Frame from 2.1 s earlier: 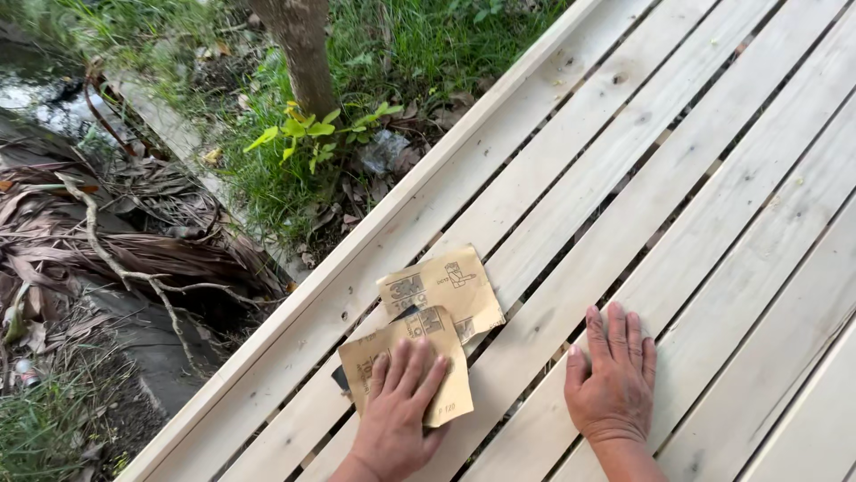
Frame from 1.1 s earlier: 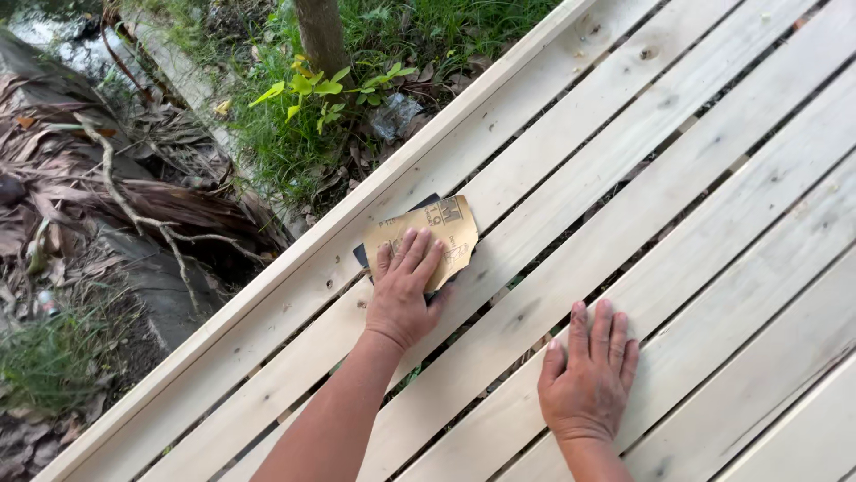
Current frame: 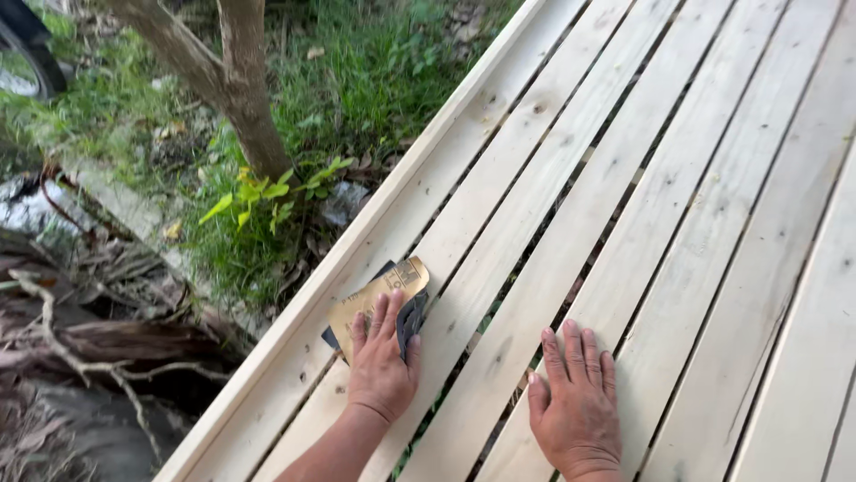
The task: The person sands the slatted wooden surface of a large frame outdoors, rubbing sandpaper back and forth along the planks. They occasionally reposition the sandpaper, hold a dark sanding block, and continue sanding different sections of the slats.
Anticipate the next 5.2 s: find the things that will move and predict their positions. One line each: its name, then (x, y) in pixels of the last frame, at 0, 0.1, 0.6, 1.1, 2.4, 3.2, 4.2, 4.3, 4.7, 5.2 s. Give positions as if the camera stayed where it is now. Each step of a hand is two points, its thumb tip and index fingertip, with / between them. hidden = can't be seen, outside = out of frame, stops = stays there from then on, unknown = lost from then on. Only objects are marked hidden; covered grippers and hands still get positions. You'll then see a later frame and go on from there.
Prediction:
tan and black sandpaper sheets: (379, 305) (389, 299) (308, 421) (360, 330) (396, 273) (440, 332) (474, 354) (468, 360) (455, 360) (475, 359)
left hand: (416, 340)/(414, 310) (432, 338)/(425, 297) (356, 427)/(363, 398) (369, 387)/(389, 343) (408, 295)/(406, 296) (424, 345)/(442, 289) (428, 325)/(443, 323) (424, 328)/(442, 325) (420, 333)/(428, 317) (388, 388)/(396, 324)
right hand: (536, 379)/(552, 331) (545, 372)/(561, 327) (511, 415)/(537, 373) (497, 385)/(527, 352) (463, 359)/(474, 342) (470, 355)/(466, 332) (540, 376)/(517, 350) (535, 371)/(516, 348) (529, 363)/(499, 347) (519, 361)/(519, 347)

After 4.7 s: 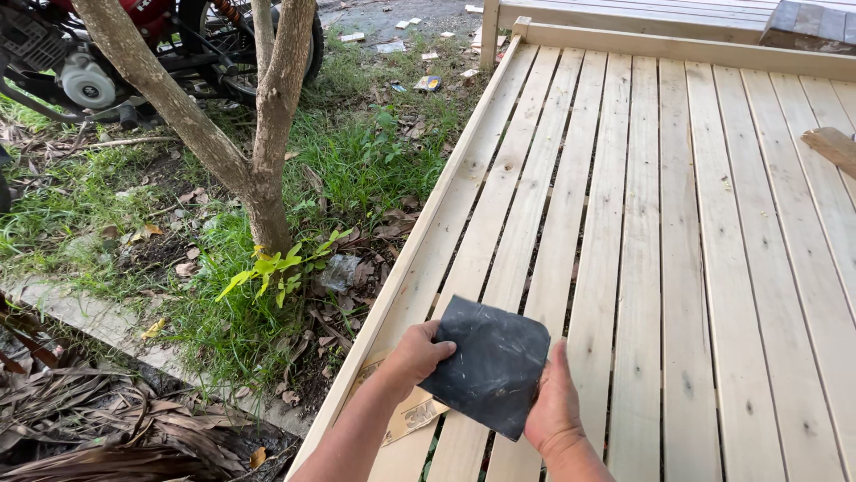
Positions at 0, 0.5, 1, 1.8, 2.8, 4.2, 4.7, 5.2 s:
tan and black sandpaper sheets: (488, 364) (502, 364) (499, 355) (466, 386) (382, 427) outside (338, 457) (342, 450)
tan printed sandpaper sheet: (408, 408) (414, 386) (399, 369) hidden hidden hidden hidden hidden
left hand: (458, 344)/(457, 335) (435, 405)/(430, 348) (420, 357)/(421, 349) (440, 330)/(465, 349) (411, 430)/(410, 388) (380, 468)/(385, 454) (383, 448)/(382, 434) (388, 448)/(387, 434)
right hand: (548, 347)/(518, 349) (540, 349)/(532, 347) (543, 345)/(521, 340) (501, 354)/(490, 349) (514, 362)/(494, 366) (454, 409)/(451, 416) (414, 429)/(408, 416) (407, 424)/(404, 425)

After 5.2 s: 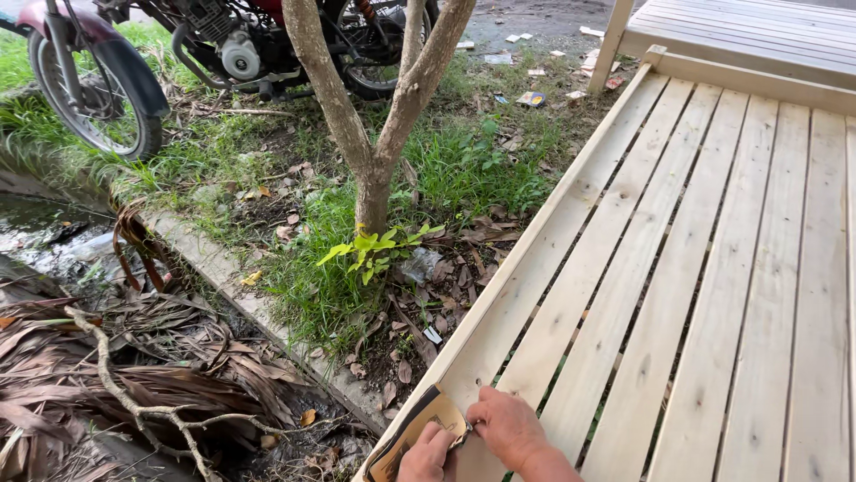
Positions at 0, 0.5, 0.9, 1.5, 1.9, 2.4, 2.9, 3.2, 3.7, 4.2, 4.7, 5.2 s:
tan and black sandpaper sheets: (417, 431) (414, 438) (411, 434) (464, 361) (454, 381) (417, 419) (453, 360) (442, 388) (414, 400) (446, 367) (478, 340) (449, 385)
left hand: (460, 443)/(463, 429) (456, 448)/(460, 430) (457, 440)/(455, 427) (504, 384)/(502, 371) (483, 397)/(496, 377) (448, 444)/(464, 421) (475, 384)/(480, 373) (471, 411)/(477, 396) (449, 404)/(450, 390) (468, 391)/(474, 381) (504, 361)/(513, 357) (475, 411)/(485, 402)
right hand: (478, 425)/(476, 425) (478, 439)/(480, 439) (522, 391)/(522, 396) (539, 413)/(544, 420) (531, 410)/(526, 418) (523, 405)/(521, 414) (542, 406)/(540, 409) (519, 401)/(514, 406) (530, 411)/(522, 413) (541, 419)/(533, 420) (538, 419)/(533, 419) (532, 414)/(523, 415)

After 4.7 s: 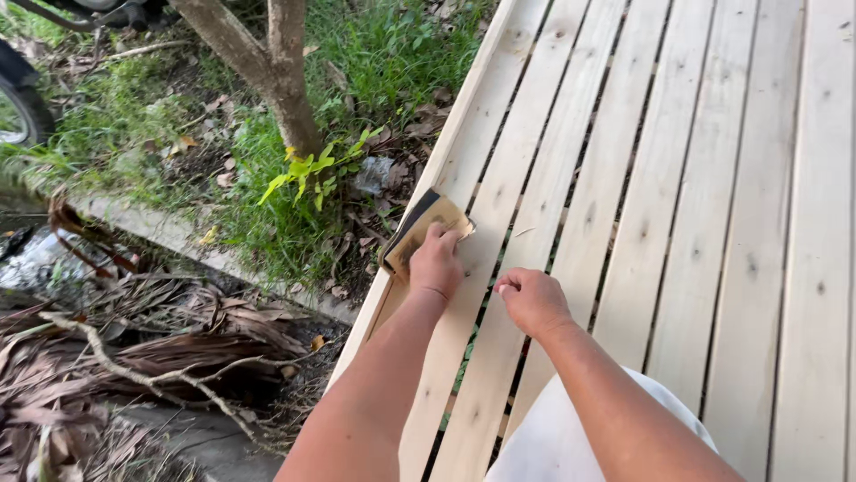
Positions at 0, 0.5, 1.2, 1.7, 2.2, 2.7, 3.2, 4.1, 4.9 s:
tan and black sandpaper sheets: (425, 232) (408, 282) (424, 244) (423, 249) (422, 252) (437, 209) (447, 182) (402, 260) (343, 409)
left hand: (455, 245)/(463, 238) (438, 298)/(446, 287) (455, 262)/(462, 249) (451, 266)/(459, 253) (456, 269)/(460, 254) (461, 237)/(470, 220) (472, 202)/(479, 193) (421, 278)/(427, 254) (361, 405)/(366, 374)
right hand: (501, 288)/(498, 289) (495, 285)/(488, 288) (493, 286)/(484, 290) (488, 278)/(476, 281) (515, 263)/(507, 260) (514, 269)/(505, 267) (502, 273)/(495, 274) (508, 274)/(500, 276) (505, 289)/(497, 289)

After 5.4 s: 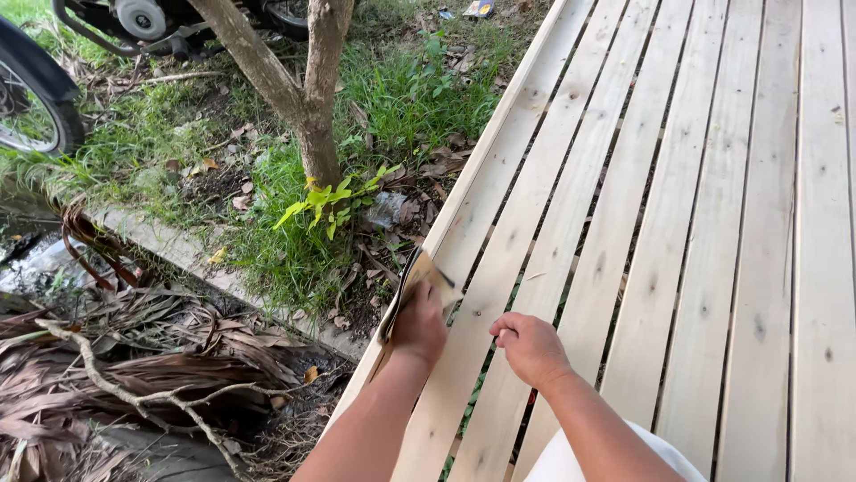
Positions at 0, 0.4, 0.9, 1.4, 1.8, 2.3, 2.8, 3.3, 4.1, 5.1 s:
tan and black sandpaper sheets: (417, 291) (399, 346) (444, 276) (465, 233) (441, 280) (370, 385) (414, 305) (437, 262) (410, 312) (488, 264)
left hand: (436, 302)/(439, 288) (426, 372)/(440, 345) (466, 303)/(474, 266) (485, 257)/(495, 227) (460, 307)/(472, 274) (404, 404)/(417, 375) (438, 321)/(449, 309) (461, 282)/(468, 271) (441, 323)/(453, 309) (512, 294)/(519, 277)
right hand: (507, 333)/(495, 334) (502, 326)/(489, 329) (523, 325)/(509, 324) (543, 318)/(529, 315) (528, 316)/(515, 315) (562, 318)/(547, 315) (552, 326)/(539, 325) (554, 323)/(537, 323) (529, 328)/(513, 332) (568, 321)/(553, 322)

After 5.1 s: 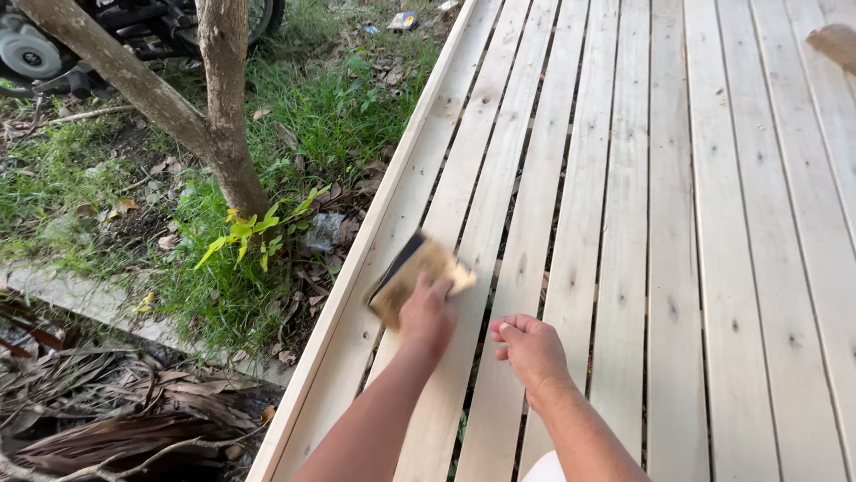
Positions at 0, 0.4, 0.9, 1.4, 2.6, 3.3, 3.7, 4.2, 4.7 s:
tan and black sandpaper sheets: (419, 278) (413, 292) (399, 320) (384, 374) (405, 315) (419, 274) (423, 388) (432, 371) (457, 289)
left hand: (446, 305)/(451, 287) (439, 314)/(446, 298) (430, 342)/(438, 320) (417, 393)/(427, 364) (431, 349)/(437, 326) (443, 300)/(451, 283) (451, 407)/(465, 386) (457, 395)/(475, 377) (484, 317)/(491, 296)
right hand: (502, 326)/(489, 329) (487, 324)/(474, 328) (485, 319)/(470, 323) (484, 321)/(468, 326) (511, 331)/(498, 335) (537, 342)/(521, 344) (517, 339)/(501, 342) (518, 340)/(502, 341) (540, 331)/(522, 336)

